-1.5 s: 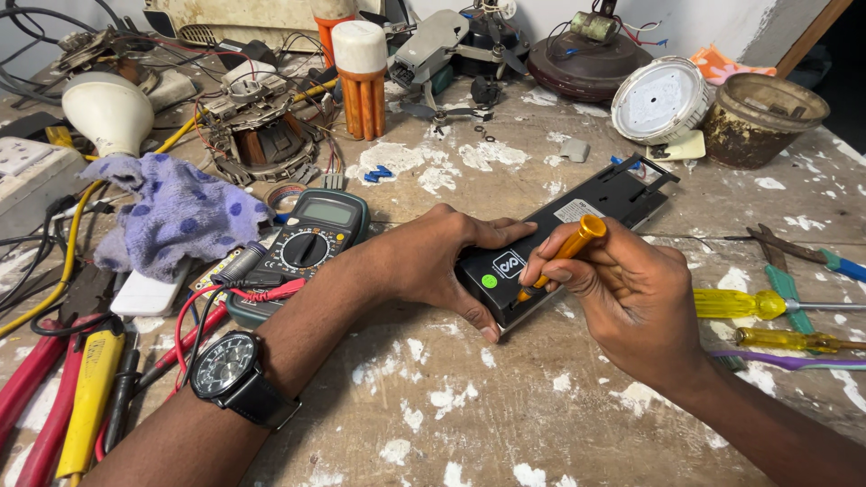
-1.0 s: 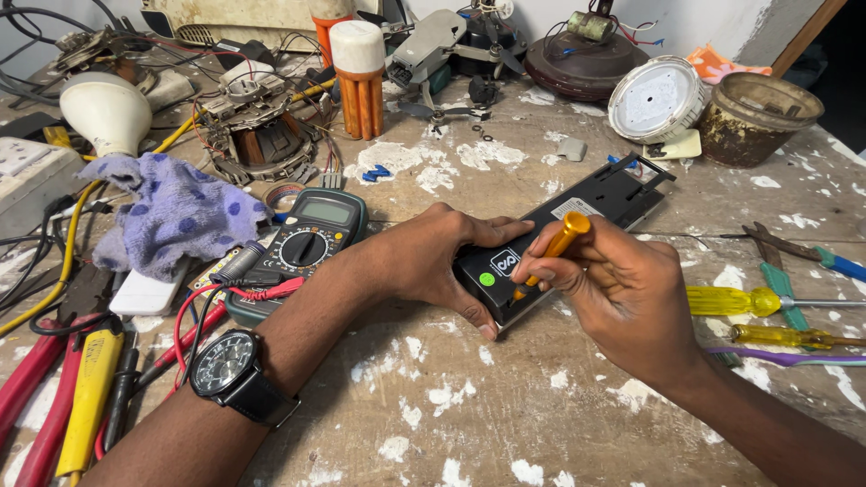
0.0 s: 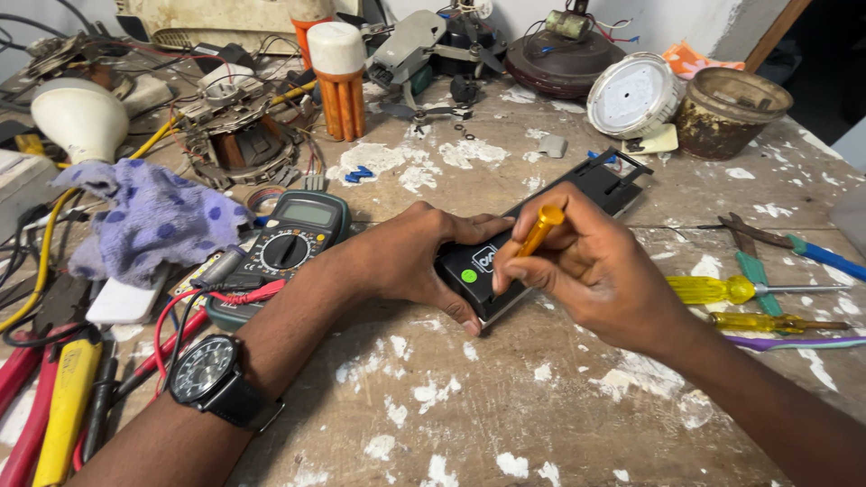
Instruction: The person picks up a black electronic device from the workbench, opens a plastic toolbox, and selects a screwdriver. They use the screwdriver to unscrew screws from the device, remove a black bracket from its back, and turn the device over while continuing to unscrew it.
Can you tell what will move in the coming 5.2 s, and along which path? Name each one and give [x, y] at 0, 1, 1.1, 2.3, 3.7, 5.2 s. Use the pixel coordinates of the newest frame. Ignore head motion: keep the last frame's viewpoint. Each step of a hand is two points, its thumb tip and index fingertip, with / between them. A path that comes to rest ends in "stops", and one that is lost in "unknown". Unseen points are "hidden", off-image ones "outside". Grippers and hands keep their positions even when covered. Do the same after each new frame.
left hand: [466, 335]/[507, 222] [470, 337]/[509, 218] [468, 336]/[499, 237] [472, 336]/[512, 232] [471, 336]/[509, 226] [472, 336]/[509, 236]
right hand: [517, 268]/[522, 238] [516, 275]/[506, 262] [521, 269]/[509, 272] [532, 271]/[507, 240] [515, 279]/[525, 210] [520, 274]/[517, 215]

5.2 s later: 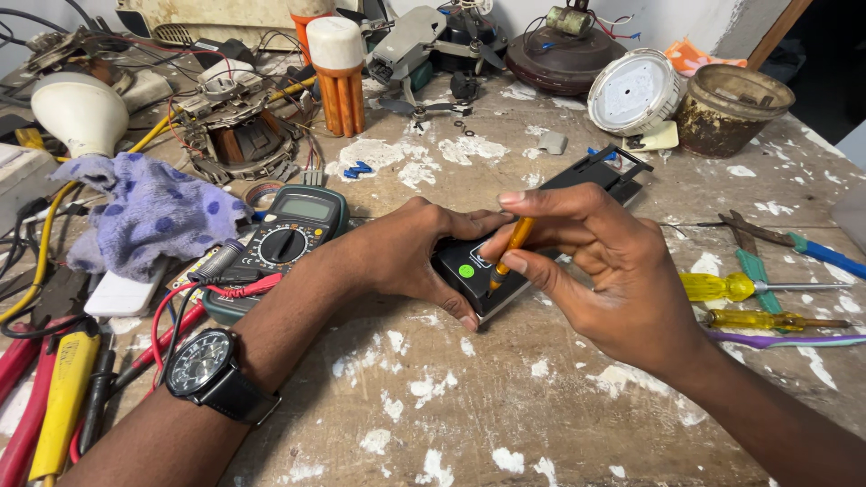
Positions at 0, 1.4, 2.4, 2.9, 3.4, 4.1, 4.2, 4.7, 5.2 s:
orange precision screwdriver: [514, 246] [512, 243] [513, 244] [513, 244] [518, 254] [533, 205] [540, 203] [570, 189] [664, 179]
left hand: [468, 331]/[506, 231] [469, 331]/[508, 230] [466, 332]/[507, 229] [468, 333]/[510, 231] [466, 335]/[504, 226] [492, 328]/[503, 216] [488, 326]/[498, 218] [471, 316]/[513, 220] [454, 317]/[511, 222]
right hand: [516, 269]/[512, 209] [511, 273]/[505, 196] [508, 288]/[505, 208] [512, 278]/[504, 202] [512, 286]/[515, 223] [528, 263]/[505, 183] [527, 260]/[508, 179] [540, 242]/[543, 167] [620, 194]/[649, 165]

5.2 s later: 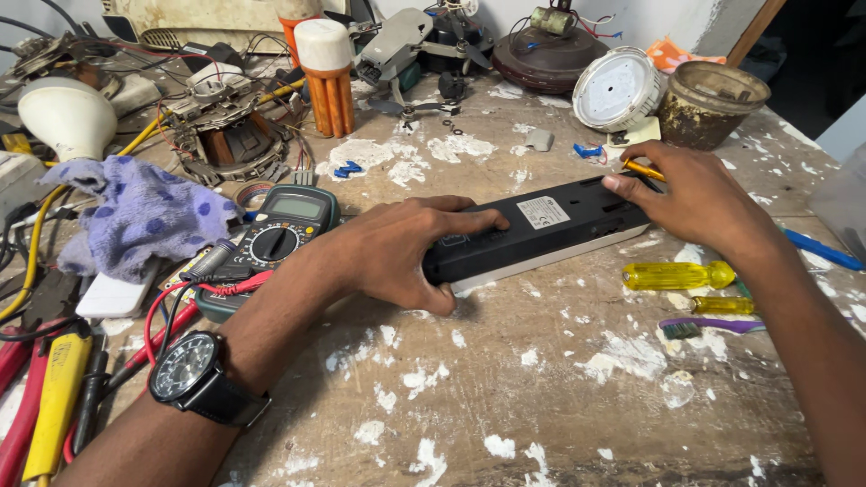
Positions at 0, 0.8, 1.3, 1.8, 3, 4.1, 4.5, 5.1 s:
black rectangular electronic device: [541, 230] [538, 237] [530, 244] [516, 248] [505, 252] [504, 244] [489, 234] [489, 230]
orange precision screwdriver: [647, 172] [671, 195] [666, 238] [658, 271] [623, 262] [653, 274] [612, 274] [592, 274]
large yellow-handled screwdriver: [709, 275] [706, 277] [707, 279] [700, 297] [740, 233] stops
left hand: [444, 309]/[498, 215] [458, 290]/[472, 193] [440, 268]/[474, 188] [425, 244]/[469, 182] [496, 312]/[528, 222] [605, 380]/[590, 265] [558, 370]/[570, 275] [546, 367]/[565, 266]
right hand: [605, 187]/[632, 158] [635, 214]/[665, 229] [639, 260]/[693, 282] [635, 302]/[688, 321] [619, 264]/[619, 274] [636, 320]/[627, 315] [581, 316]/[587, 307] [563, 320]/[577, 299]

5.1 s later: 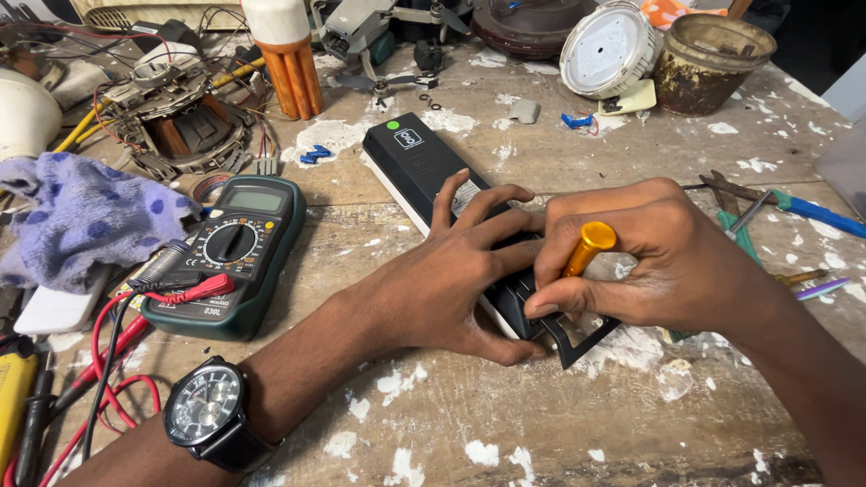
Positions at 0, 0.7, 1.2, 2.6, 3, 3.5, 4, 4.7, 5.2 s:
left hand: [529, 366]/[548, 253] [530, 367]/[552, 251] [528, 367]/[551, 255] [528, 367]/[553, 253] [523, 374]/[557, 254] [568, 261]/[605, 194] [563, 287]/[592, 241] [565, 256]/[620, 238] [565, 260]/[593, 245]
right hand: [543, 319]/[558, 294] [552, 313]/[556, 267] [563, 309]/[560, 269] [584, 295]/[553, 288] [588, 293]/[557, 296] [583, 281]/[554, 272] [566, 305]/[557, 288] [567, 287]/[610, 277] [554, 311]/[545, 286]

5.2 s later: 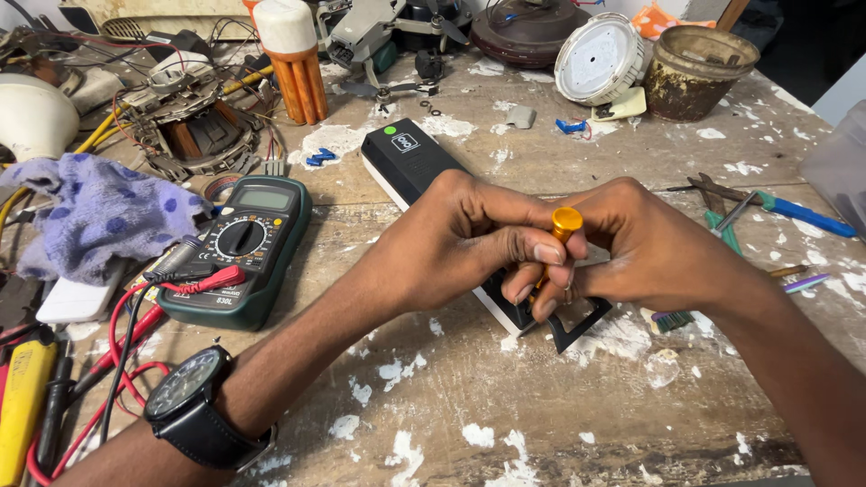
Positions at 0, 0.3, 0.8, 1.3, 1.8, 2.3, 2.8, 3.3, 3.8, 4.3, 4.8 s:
orange precision screwdriver: [552, 257] [570, 263] [556, 255] [559, 262] [573, 261] [561, 259] [557, 267] [571, 272] [560, 256] [557, 258] [550, 250]
left hand: [553, 249]/[580, 235] [558, 262]/[583, 236] [549, 250]/[584, 238] [550, 263]/[559, 229] [547, 253]/[582, 218] [552, 257]/[577, 228] [560, 282]/[546, 243] [552, 266]/[586, 218] [550, 258]/[552, 214] [544, 265]/[565, 216] [546, 258]/[551, 197]
right hand: [546, 298]/[537, 276] [552, 301]/[529, 292] [560, 287]/[545, 279] [561, 297]/[535, 265] [575, 285]/[554, 274] [570, 280]/[548, 270] [578, 300]/[545, 265] [583, 303]/[562, 279] [556, 304]/[544, 272] [568, 281]/[529, 263] [549, 287]/[526, 257]

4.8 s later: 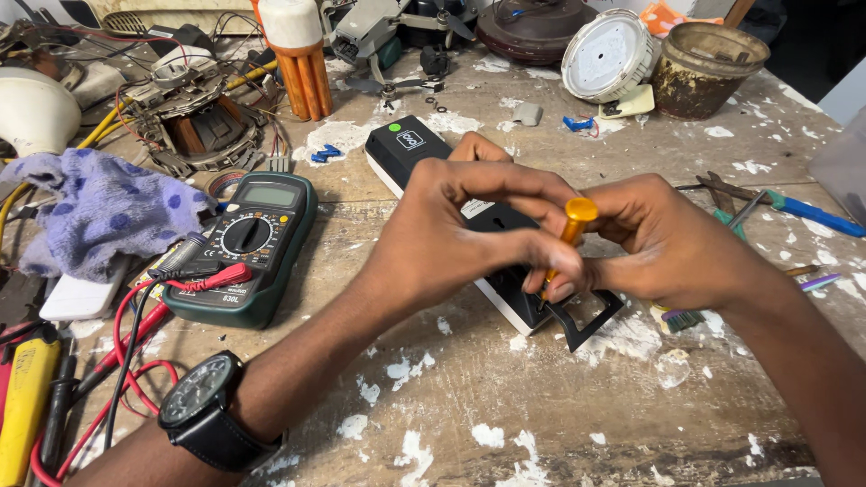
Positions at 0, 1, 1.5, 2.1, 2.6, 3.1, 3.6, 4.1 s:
orange precision screwdriver: [564, 249] [548, 245] [546, 244] [591, 166] [583, 168] [586, 244] [548, 250] [537, 260]
left hand: [561, 258]/[567, 195] [555, 250]/[573, 195] [530, 238]/[567, 196] [566, 315]/[562, 165] [536, 391]/[560, 240] [517, 250]/[522, 282] [514, 234]/[511, 273] [502, 214]/[508, 264]
right hand: [561, 287]/[538, 256] [561, 278]/[541, 268] [559, 274]/[537, 262] [580, 190]/[577, 185] [565, 184]/[580, 187] [573, 290]/[561, 268] [544, 286]/[530, 263] [531, 300]/[524, 276]

